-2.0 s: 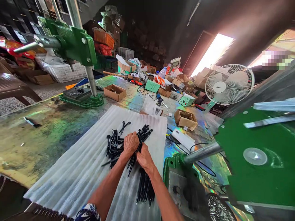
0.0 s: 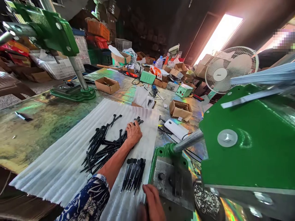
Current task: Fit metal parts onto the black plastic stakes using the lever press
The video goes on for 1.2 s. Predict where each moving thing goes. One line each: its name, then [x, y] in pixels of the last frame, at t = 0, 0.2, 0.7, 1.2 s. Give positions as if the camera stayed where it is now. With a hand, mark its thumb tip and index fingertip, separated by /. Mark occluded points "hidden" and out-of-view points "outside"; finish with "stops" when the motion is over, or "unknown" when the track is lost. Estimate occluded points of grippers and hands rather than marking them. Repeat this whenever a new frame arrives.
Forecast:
bunch of black plastic stakes: [110, 153] [108, 155] [102, 158] [102, 158]
left hand: [138, 131]/[135, 122] [136, 133]/[135, 125] [131, 143]/[133, 130] [128, 151]/[133, 137]
right hand: [147, 201]/[142, 184] [151, 190]/[148, 175] [137, 177]/[132, 166] [128, 181]/[124, 171]

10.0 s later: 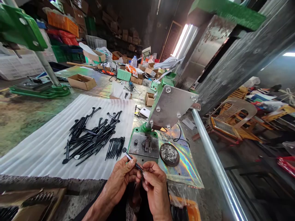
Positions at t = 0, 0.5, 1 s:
black plastic stake: [134, 161] [133, 161] [139, 150]
left hand: [139, 160]/[136, 162] [139, 163]/[137, 163] [145, 151]/[144, 153]
right hand: [144, 172]/[144, 168] [146, 170]/[149, 171] [149, 157]/[150, 156]

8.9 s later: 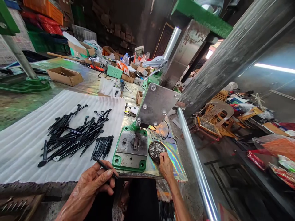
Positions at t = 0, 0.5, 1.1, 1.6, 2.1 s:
black plastic stake: [105, 168] [120, 169] [116, 169] [113, 169] [115, 167]
left hand: [115, 170]/[114, 168] [127, 172]/[126, 173] [124, 168]/[121, 169] [120, 167]/[118, 169] [123, 167]/[122, 167]
right hand: [161, 155]/[159, 158] [129, 185]/[127, 188] [136, 173]/[133, 178] [128, 176]/[127, 174] [129, 173]/[131, 174]

